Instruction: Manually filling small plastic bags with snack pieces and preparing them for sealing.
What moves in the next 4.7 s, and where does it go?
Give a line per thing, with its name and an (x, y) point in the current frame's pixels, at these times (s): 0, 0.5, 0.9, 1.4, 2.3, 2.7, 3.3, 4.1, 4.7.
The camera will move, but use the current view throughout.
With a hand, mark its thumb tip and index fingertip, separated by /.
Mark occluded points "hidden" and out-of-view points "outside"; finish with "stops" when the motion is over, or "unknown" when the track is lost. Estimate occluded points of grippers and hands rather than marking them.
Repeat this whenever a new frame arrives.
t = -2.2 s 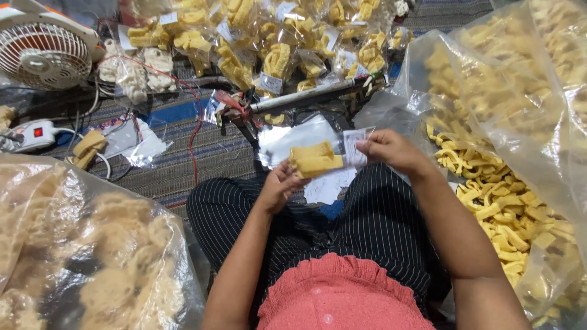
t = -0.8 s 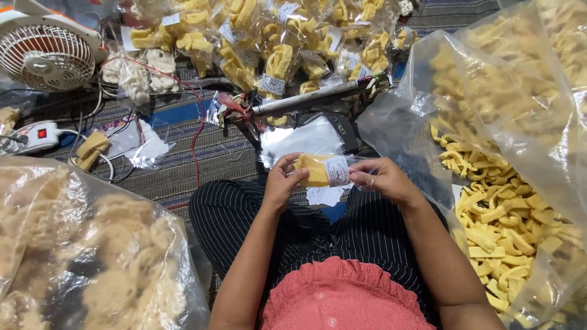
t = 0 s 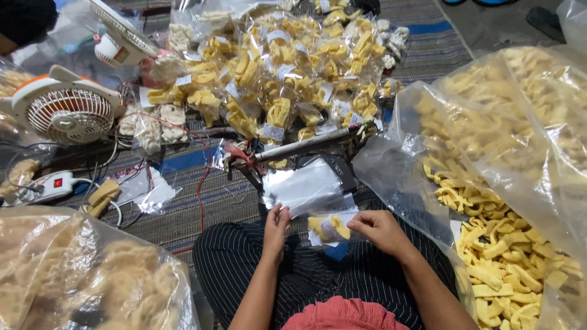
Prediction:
small clear plastic snack bag: (330, 226) (333, 239) (334, 255) (318, 221) (304, 227) (287, 223) (289, 227) (321, 217) (326, 233)
white printed paper label: (328, 229) (331, 246) (334, 261) (319, 231) (296, 226) (287, 225) (289, 230) hidden hidden
yellow snack strip: hidden hidden hidden hidden hidden hidden hidden (419, 177) (331, 199)
left hand: (291, 212)/(282, 203) (328, 262)/(332, 231) (328, 274)/(341, 243) (326, 241)/(322, 216) (310, 244)/(309, 216) (291, 244)/(288, 225) (294, 248)/(286, 226) (320, 250)/(322, 207) (322, 258)/(329, 216)
right hand: (349, 225)/(352, 232) (351, 230)/(341, 230) (350, 251)/(350, 248) (369, 223)/(350, 210) (497, 224)/(495, 216) (440, 191)/(444, 189) (438, 194)/(434, 185) (433, 187)/(433, 176) (354, 204)/(344, 196)

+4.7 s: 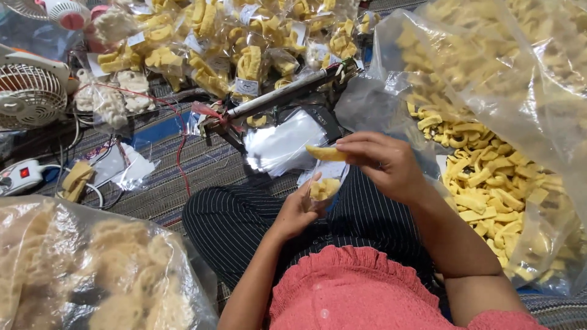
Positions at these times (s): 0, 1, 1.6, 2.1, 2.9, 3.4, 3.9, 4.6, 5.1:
small clear plastic snack bag: (323, 191) (318, 175) (321, 171) (324, 173) (314, 177) (321, 187) (326, 193) (302, 188) (307, 184)
yellow snack strip: (326, 153) (329, 169) (338, 169) (344, 165) hidden hidden hidden hidden hidden
left hand: (321, 215)/(323, 173) (301, 196)/(299, 163) (302, 198)/(301, 166) (305, 197)/(303, 169) (300, 199)/(298, 165) (303, 206)/(306, 172) (319, 220)/(318, 176) (309, 205)/(308, 187) (314, 203)/(311, 177)
right hand: (350, 156)/(339, 148) (342, 167)/(339, 157) (351, 163)/(349, 157) (360, 157)/(356, 152) (357, 195)/(339, 161) (352, 186)/(352, 182) (337, 204)/(341, 199) (377, 194)/(372, 188) (337, 306)/(322, 302)

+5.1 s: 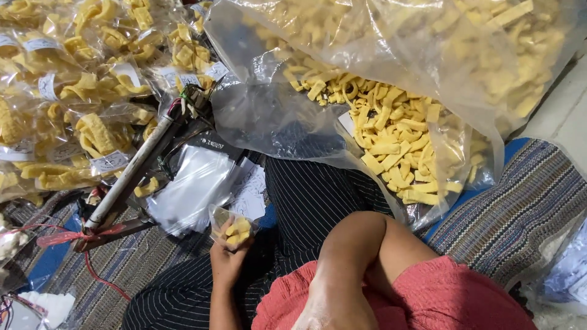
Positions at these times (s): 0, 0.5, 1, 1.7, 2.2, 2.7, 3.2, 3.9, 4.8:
small clear plastic snack bag: (234, 230) (235, 232) (231, 233) (244, 230) (259, 231) (262, 234) stops
left hand: (250, 244)/(234, 219) (250, 246)/(235, 223) (249, 241)/(233, 224) (260, 243)/(241, 220) (260, 249)/(248, 223) (257, 255)/(251, 223) (256, 255)/(250, 222) (261, 244)/(259, 234) (254, 243)/(252, 236)
right hand: (319, 329)/outside (288, 286)/(290, 287) (369, 103)/(372, 103) (346, 114)/(349, 110) (269, 222)/(269, 214) (269, 223)/(268, 215) (276, 220)/(270, 212) (275, 228)/(278, 224) (274, 231)/(270, 220)

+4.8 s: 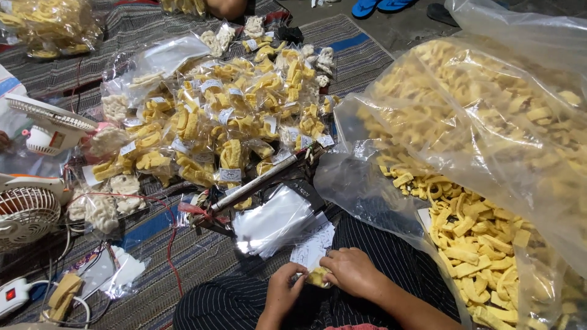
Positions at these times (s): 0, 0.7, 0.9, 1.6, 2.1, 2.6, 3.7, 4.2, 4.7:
small clear plastic snack bag: (317, 277) (319, 279) (319, 278) (319, 277) (319, 279) (321, 289) (324, 284) hidden hidden
left hand: (303, 281)/(304, 274) (305, 281)/(305, 275) (305, 281)/(305, 275) (304, 281)/(304, 274) (305, 280)/(304, 274) (314, 299)/(309, 272) (317, 302)/(320, 277) unknown
right hand: (327, 277)/(326, 266) (328, 283)/(333, 272) (328, 283)/(333, 272) (328, 283)/(333, 272) (328, 284)/(332, 273) (322, 273)/(330, 276) (387, 173)/(388, 175) (397, 191)/(397, 186) (414, 204)/(420, 195)

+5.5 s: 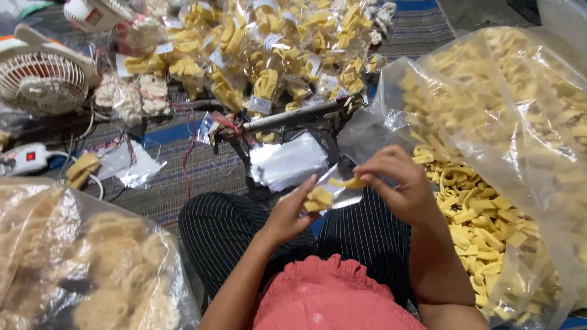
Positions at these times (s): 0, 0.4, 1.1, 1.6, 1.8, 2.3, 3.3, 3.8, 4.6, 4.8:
small clear plastic snack bag: (320, 196) (325, 217) (320, 222) (322, 224) (322, 225) (323, 227) (323, 228) (322, 229) (321, 229) (317, 225)
yellow snack strip: (347, 182) (333, 215) (327, 222) hidden hidden hidden hidden hidden hidden hidden
left hand: (319, 215)/(315, 172) (313, 235)/(318, 200) (307, 239)/(317, 204) (306, 242)/(318, 207) (307, 241)/(319, 207) (309, 243)/(319, 208) (312, 244)/(321, 210) (310, 244)/(320, 211) (310, 246)/(321, 212) (314, 244)/(317, 207)
right hand: (362, 177)/(358, 171) (343, 206)/(339, 202) (336, 217)/(333, 209) (342, 226)/(329, 215) (341, 232)/(330, 225) (340, 231)/(334, 227) (340, 231)/(327, 219) (344, 232)/(331, 219) (338, 230)/(331, 220) (330, 231)/(332, 216)

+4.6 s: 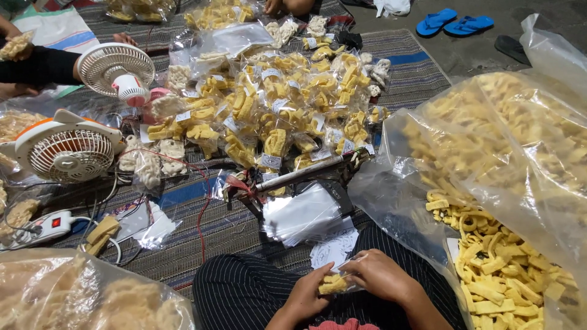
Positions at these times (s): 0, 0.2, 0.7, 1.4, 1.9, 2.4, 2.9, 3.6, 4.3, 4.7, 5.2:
small clear plastic snack bag: (335, 282) (330, 279) (331, 298) (304, 276) (297, 276) (300, 269) (321, 278) (319, 281) (308, 268) (306, 261) (312, 269)
left hand: (325, 301)/(333, 263) (328, 299)/(328, 258) (341, 316)/(344, 286) (317, 288)/(302, 255) (271, 287)/(293, 251) (294, 277)/(296, 266) (311, 281)/(312, 278) (331, 302)/(326, 271) (288, 269)/(301, 252) (297, 264)/(300, 260) (302, 264)/(306, 263)
right hand: (352, 283)/(344, 272) (344, 287)/(344, 268) (342, 297)/(338, 292) (323, 273)/(317, 254) (305, 270)/(301, 267) (309, 267)/(307, 264) (330, 275)/(324, 269) (327, 272)/(320, 259) (320, 253)/(315, 255) (314, 251)/(311, 253) (321, 257)/(318, 258)

